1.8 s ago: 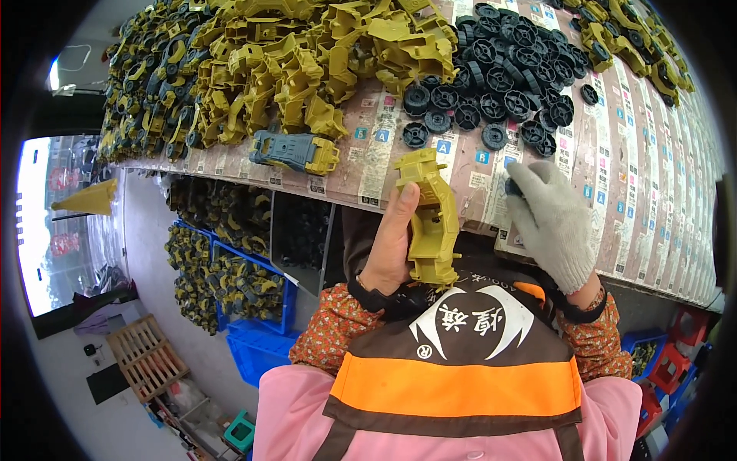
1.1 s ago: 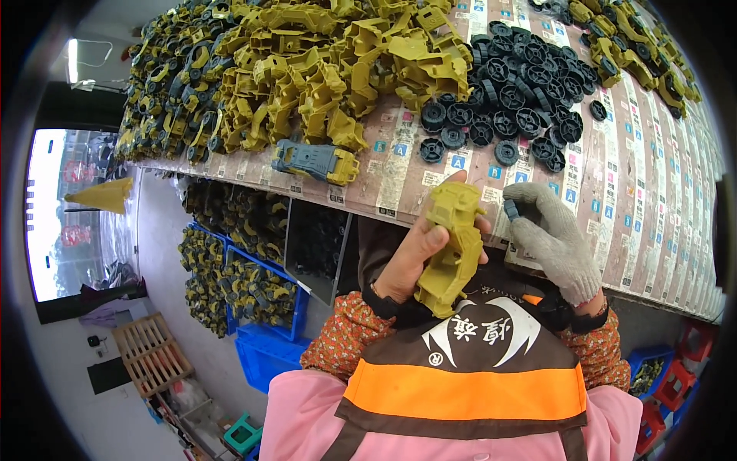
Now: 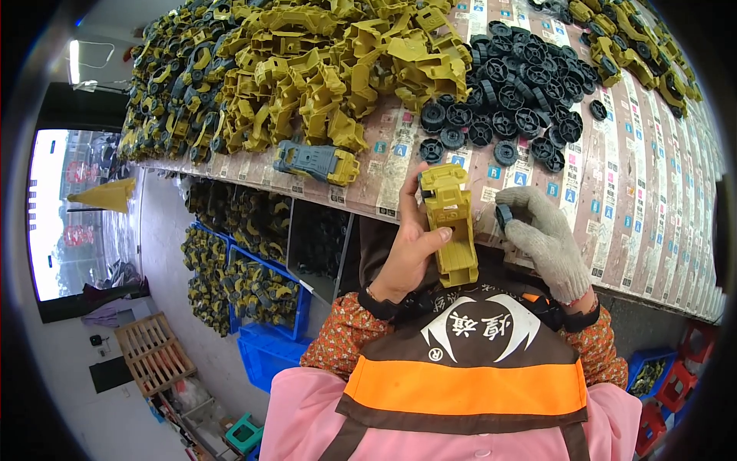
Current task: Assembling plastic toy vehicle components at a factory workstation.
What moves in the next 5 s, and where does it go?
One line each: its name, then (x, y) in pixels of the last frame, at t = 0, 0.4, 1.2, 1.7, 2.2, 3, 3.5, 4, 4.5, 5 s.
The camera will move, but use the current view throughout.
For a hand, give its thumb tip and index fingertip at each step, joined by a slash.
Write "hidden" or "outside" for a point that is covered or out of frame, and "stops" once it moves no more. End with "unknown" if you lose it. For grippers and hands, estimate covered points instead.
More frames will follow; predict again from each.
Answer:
yellow toy chassis: (449, 225) (437, 215) (438, 214) (438, 212) (449, 229) (468, 236) (472, 241) (431, 218) (424, 216) (432, 212)
dark plastic wheel: (504, 217) (502, 219) (498, 223) (497, 224) (492, 201) hidden hidden (429, 162) (415, 159) (428, 157)
dark plastic wheel: (506, 152) (506, 152) (506, 152) (506, 152) (506, 152) (506, 152) (506, 152) (491, 179) (475, 208) (475, 232)
left hand: (449, 231)/(422, 165) (431, 203)/(424, 170) (430, 195)/(419, 174) (430, 191)/(418, 172) (439, 198)/(443, 180) (482, 230)/(449, 169) (487, 238)/(461, 178) (414, 185)/(432, 181) (401, 184)/(423, 180) (436, 192)/(392, 156)
right hand: (510, 227)/(502, 203) (509, 225)/(500, 200) (504, 230)/(495, 206) (503, 231)/(493, 206) (503, 207)/(495, 181) (504, 221)/(498, 185) (508, 230)/(498, 199) (504, 161)/(507, 152) (484, 217)/(475, 192) (486, 251)/(479, 217)

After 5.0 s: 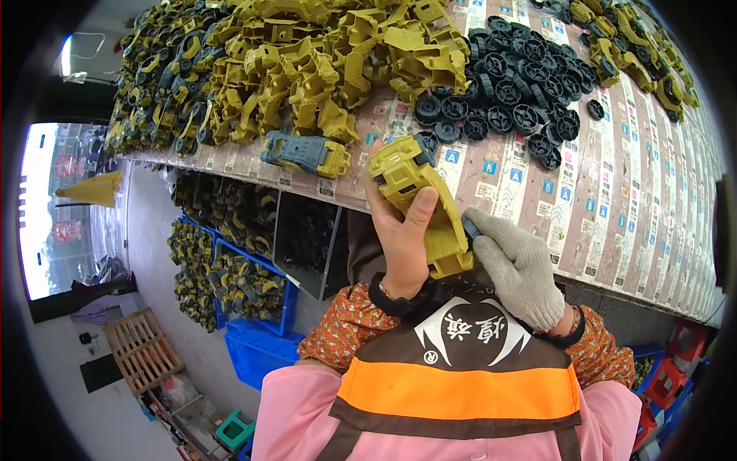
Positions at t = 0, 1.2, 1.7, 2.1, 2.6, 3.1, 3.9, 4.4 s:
yellow toy chassis: (426, 207) (516, 201) (443, 207) (450, 217) (444, 194) (463, 177) (688, 176) (647, 137)
dark plastic wheel: (424, 150) hidden (470, 257) (472, 271) (481, 239) hidden hidden hidden
dark plastic wheel: (470, 228) (495, 169) (467, 163) (477, 178) (447, 142) hidden hidden hidden
dark plastic wheel: (539, 145) (539, 145) (537, 144) (506, 173) (524, 187) (541, 145) stops
pile of yellow wheeled toy chassis: (633, 48) (633, 48) (633, 48) (633, 48) (633, 48) (633, 48) (633, 48) (651, 49)
left hand: (431, 186)/(385, 148) (474, 241)/(454, 152) (419, 171)/(463, 175) (451, 187)/(462, 181) (435, 173)/(428, 149) (446, 176)/(432, 145) (395, 187)/(396, 165) (425, 184)/(429, 174)
right hand: (481, 248)/(474, 213) (559, 213)/(559, 187) (540, 148)/(550, 143) (515, 178)/(518, 166) (527, 197)/(526, 176) (483, 233)/(497, 171) (680, 167)/(687, 165) (578, 16)/outside

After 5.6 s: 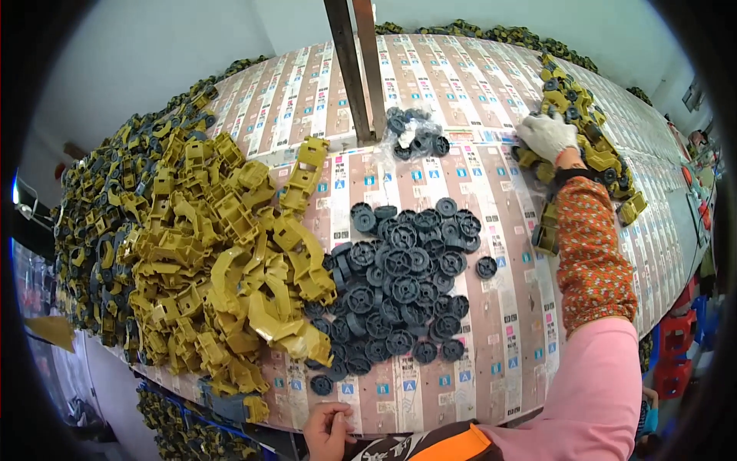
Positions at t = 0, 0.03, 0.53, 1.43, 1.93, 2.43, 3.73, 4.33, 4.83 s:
yellow toy chassis: hidden hidden hidden (276, 314) (329, 381) (381, 390) (383, 440) (391, 442) (391, 436)
dark plastic wheel: (453, 349) (453, 349) (453, 349) (453, 349) (453, 349) (453, 349) (404, 414) hidden hidden
pile of yellow wheeled toy chassis: (582, 138) (583, 140) (601, 174) (602, 289) stops
yellow toy chassis: hidden hidden hidden hidden (276, 354) (296, 361) stops
left hand: (340, 411)/(343, 403) (341, 411)/(344, 402) (346, 407)/(348, 398) (288, 333)/(294, 308) (318, 373)/(340, 352) (383, 379)/(399, 354) (395, 439)/(369, 403) (405, 440)/(374, 405) (406, 434)/(377, 399)
right hand: (522, 127)/(527, 129) (531, 133)/(535, 134) (561, 190)/(560, 178) (313, 339)/(308, 300) (384, 440)/(366, 438) (475, 343)/(476, 328) (411, 422)/(408, 402) (415, 430)/(410, 416) (418, 423)/(410, 406)

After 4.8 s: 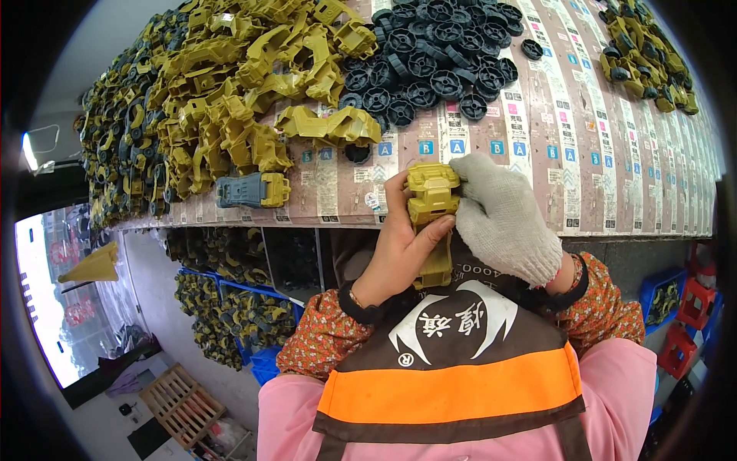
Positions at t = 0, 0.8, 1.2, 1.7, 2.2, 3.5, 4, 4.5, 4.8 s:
yellow toy chassis: (433, 219) (390, 204) (391, 197) (384, 199) (405, 210) (402, 196) (405, 205) (422, 210) (428, 212)
dark plastic wheel: (472, 107) (467, 146) (443, 208) (438, 219) hidden hidden hidden hidden hidden
dark plastic wheel: hidden (374, 146) (376, 140) (372, 145) (409, 160) hidden hidden hidden hidden
dark plastic wheel: hidden hidden hidden hidden hidden hidden (453, 90) (447, 161) (453, 173)
left hand: (451, 219)/(418, 169) (380, 179)/(385, 170) (389, 175)/(379, 160) (389, 187)/(363, 167) (427, 217)/(375, 181) (352, 174)/(396, 159) (393, 182)/(404, 161) (433, 202)/(403, 156) (445, 209)/(403, 153)
right hand: (467, 196)/(458, 169) (477, 148)/(477, 128) (452, 219)/(446, 193) (456, 230)/(445, 203) (458, 232)/(438, 210) (446, 85)/(449, 70) (480, 112)/(468, 90) (456, 173)/(454, 153) (466, 186)/(459, 158)

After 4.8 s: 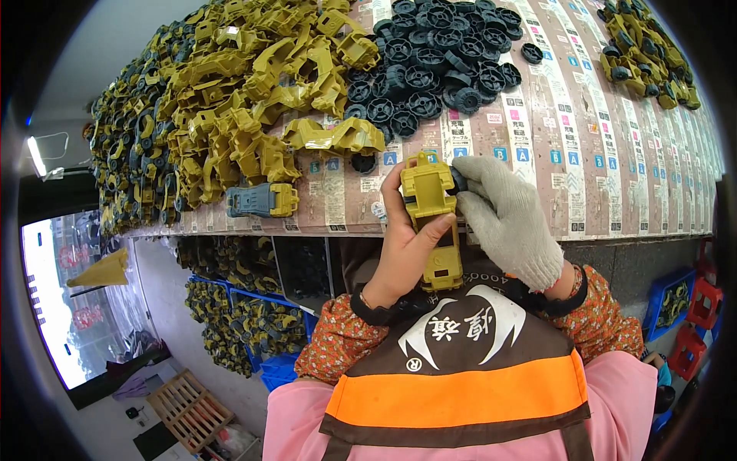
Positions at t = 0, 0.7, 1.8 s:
yellow toy chassis: (433, 219) (432, 215) (397, 206)
dark plastic wheel: (457, 180) (451, 183) (395, 159)
dark plastic wheel: (466, 101) (464, 101) (451, 240)
left hand: (449, 216)/(408, 161) (457, 213)/(420, 156) (385, 187)/(380, 169)
right hand: (470, 193)/(462, 165) (478, 138)/(470, 117) (463, 244)/(447, 218)

